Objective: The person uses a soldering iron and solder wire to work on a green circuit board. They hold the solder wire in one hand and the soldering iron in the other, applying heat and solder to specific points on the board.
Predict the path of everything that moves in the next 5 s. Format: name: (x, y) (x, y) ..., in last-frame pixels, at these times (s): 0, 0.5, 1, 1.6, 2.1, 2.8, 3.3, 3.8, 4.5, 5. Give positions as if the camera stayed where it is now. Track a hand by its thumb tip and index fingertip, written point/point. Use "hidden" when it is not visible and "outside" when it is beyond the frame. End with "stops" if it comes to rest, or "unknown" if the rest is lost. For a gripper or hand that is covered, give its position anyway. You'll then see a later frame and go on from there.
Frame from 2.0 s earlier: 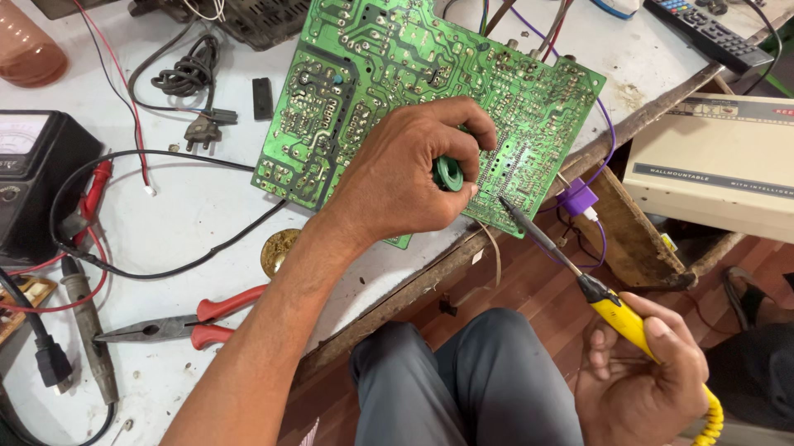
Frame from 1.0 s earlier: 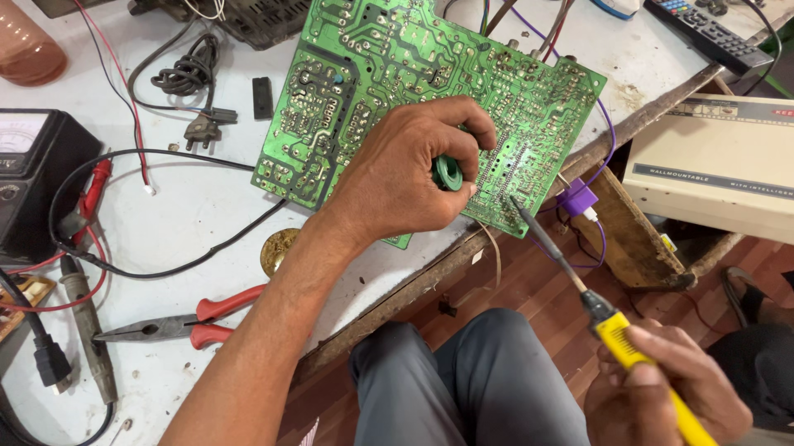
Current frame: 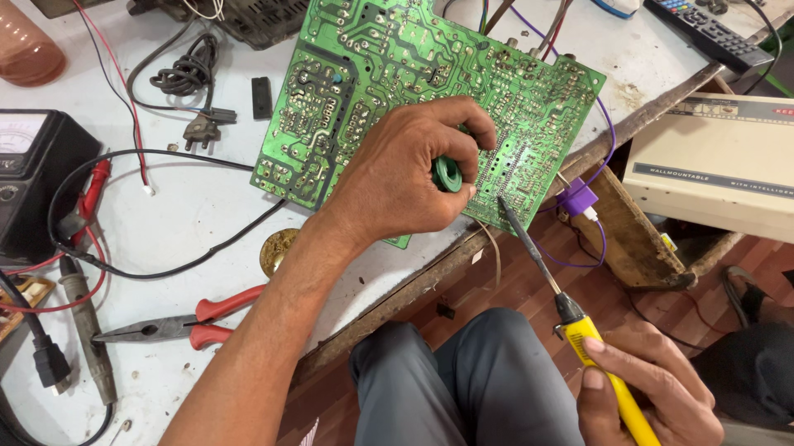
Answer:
yellow soldering iron: (581, 331) (572, 335) (574, 333) (594, 320) (598, 317) (597, 316) (617, 315) (608, 311) (609, 299) (611, 286)
green spool of solder wire: (447, 173) (447, 174) (447, 173) (450, 171) (450, 165) (448, 164) (449, 165) (449, 164) (449, 162) (449, 158)
green circuit board: (419, 100) (419, 101) (419, 99) (416, 99) (415, 96) (416, 93) (418, 93) (418, 92) (418, 89) (415, 83)
left hand: (464, 179)/(458, 189) (466, 180)/(461, 187) (468, 176)/(464, 186) (468, 174)/(462, 183) (473, 169)/(462, 175) (471, 172)/(461, 176) (470, 172)/(460, 178) (468, 171)/(463, 178) (470, 171)/(464, 174) (470, 164)/(462, 170)
right hand: (590, 357)/(600, 335) (575, 357)/(582, 339) (582, 362)/(591, 338) (619, 348)/(618, 319) (626, 349)/(618, 323) (629, 352)/(620, 325) (661, 350)/(637, 322) (651, 343)/(625, 316) (659, 328)/(628, 294) (658, 303)/(626, 276)

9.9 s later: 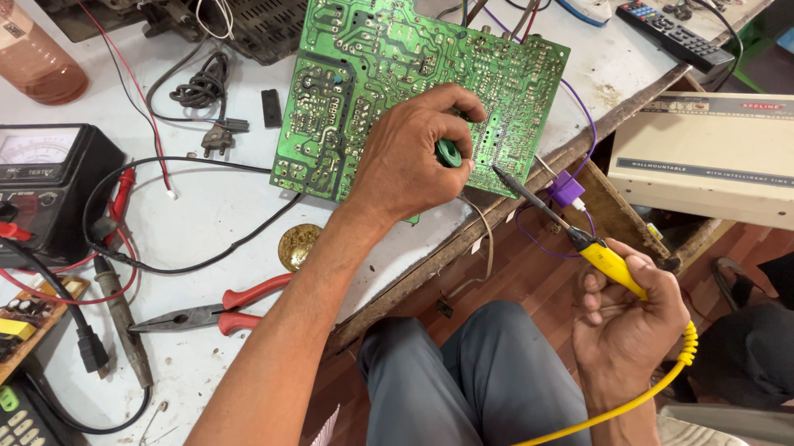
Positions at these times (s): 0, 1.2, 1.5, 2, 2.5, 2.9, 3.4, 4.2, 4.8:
yellow soldering iron: (597, 254) (598, 262) (596, 262) (597, 263) (596, 264) (593, 268) stops
right hand: (644, 265)/(607, 247) (644, 276)/(607, 259) (642, 275)/(606, 258) (647, 277)/(607, 261) (645, 277)/(606, 262) (644, 281)/(608, 265) stops

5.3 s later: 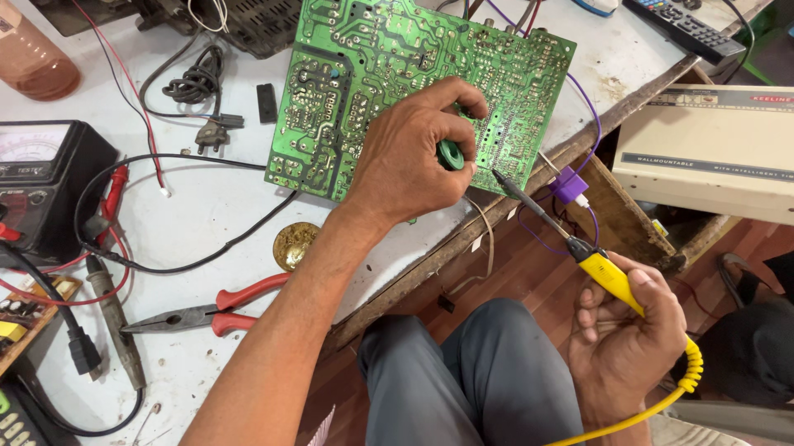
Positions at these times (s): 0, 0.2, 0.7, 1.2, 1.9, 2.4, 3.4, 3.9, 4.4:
yellow soldering iron: (594, 266) (594, 266) (592, 270) (590, 273) (627, 284) (639, 295) (600, 296) (589, 293) (588, 292)
green spool of solder wire: (450, 155) (451, 155) (452, 157) (452, 160) (442, 153) (419, 133) stops
green circuit board: (413, 85) (413, 86) (413, 86) (413, 88) (414, 87) (423, 99) (415, 94) stops
left hand: (469, 159)/(461, 166) (470, 159)/(462, 167) (470, 157)/(464, 166) (467, 158)/(461, 167) (465, 161)/(456, 164) (450, 143)/(446, 140) (439, 137)/(435, 140) (440, 141)/(435, 146) (443, 143)/(438, 148)
right hand: (646, 275)/(607, 264) (645, 276)/(605, 263) (642, 286)/(607, 268) (641, 289)/(606, 273) (681, 309)/(638, 294) (666, 318)/(663, 307) (594, 321)/(620, 308) (579, 310)/(596, 302) (577, 307)/(595, 301)

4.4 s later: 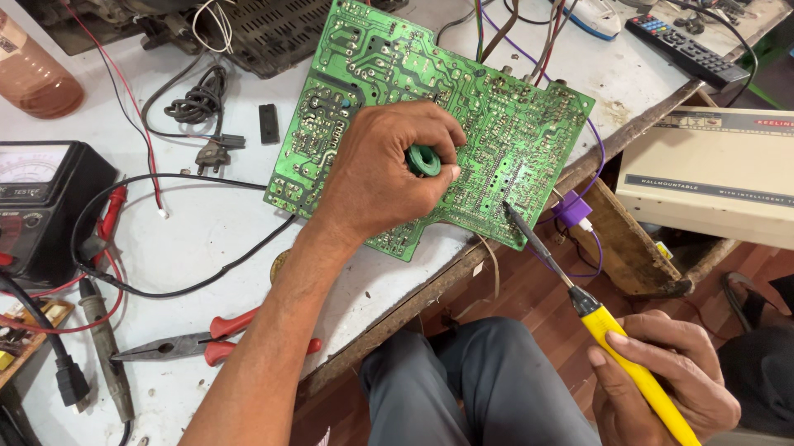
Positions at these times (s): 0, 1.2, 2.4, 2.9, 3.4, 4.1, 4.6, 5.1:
yellow soldering iron: (599, 321) (603, 322) (602, 324) (599, 325) (597, 325) (608, 322) (592, 349) (426, 336)
green spool of solder wire: (424, 160) (422, 161) (422, 161) (422, 162) (422, 162) (421, 162) (400, 140) (352, 111)
green circuit board: (423, 120) (419, 121) (417, 123) (418, 123) (417, 124) (416, 124) (414, 137) (392, 148)
left hand: (452, 167)/(447, 172) (448, 167)/(442, 175) (448, 167)/(442, 175) (448, 167)/(442, 176) (449, 168)/(441, 176) (449, 168)/(441, 176) (437, 154)/(430, 149) (399, 132)/(391, 132)
right hand: (588, 336)/(608, 331) (596, 335)/(597, 345) (591, 336)/(601, 342) (588, 337)/(591, 343) (587, 337)/(591, 346) (593, 333)/(607, 336) (615, 371)/(622, 347) (418, 322)/(423, 310)

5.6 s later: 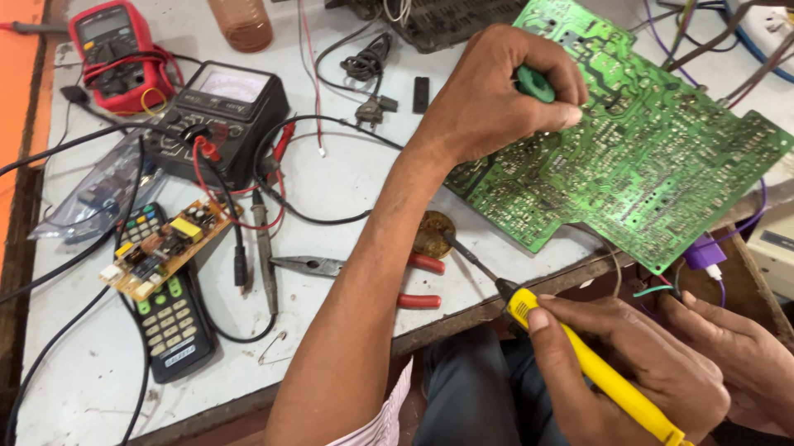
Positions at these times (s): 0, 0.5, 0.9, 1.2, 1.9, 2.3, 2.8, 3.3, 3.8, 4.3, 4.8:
yellow soldering iron: (546, 320) outside (745, 390) (741, 385) (724, 378) (742, 382) (740, 374) (760, 372) (785, 359) (790, 366) (791, 372)
green spool of solder wire: (535, 84) (588, 135) (585, 163) (584, 163) (579, 164) (581, 164) (579, 163) (582, 164) stops
green circuit board: (610, 131) (610, 131) (621, 101) stops
left hand: (570, 117)/(565, 114) (622, 141)/(609, 145) (605, 162)/(599, 167) (602, 163)/(597, 167) (597, 163)/(597, 169) (597, 163)/(596, 171) (597, 161)/(596, 169) (593, 161)/(588, 173) stops
right hand: (542, 306)/(553, 298) outside (738, 421)/(771, 427) (735, 416)/(767, 423) (719, 404)/(744, 422) (738, 423)/(772, 422) (737, 409)/(766, 411) (773, 408)/outside (791, 404)/outside outside outside

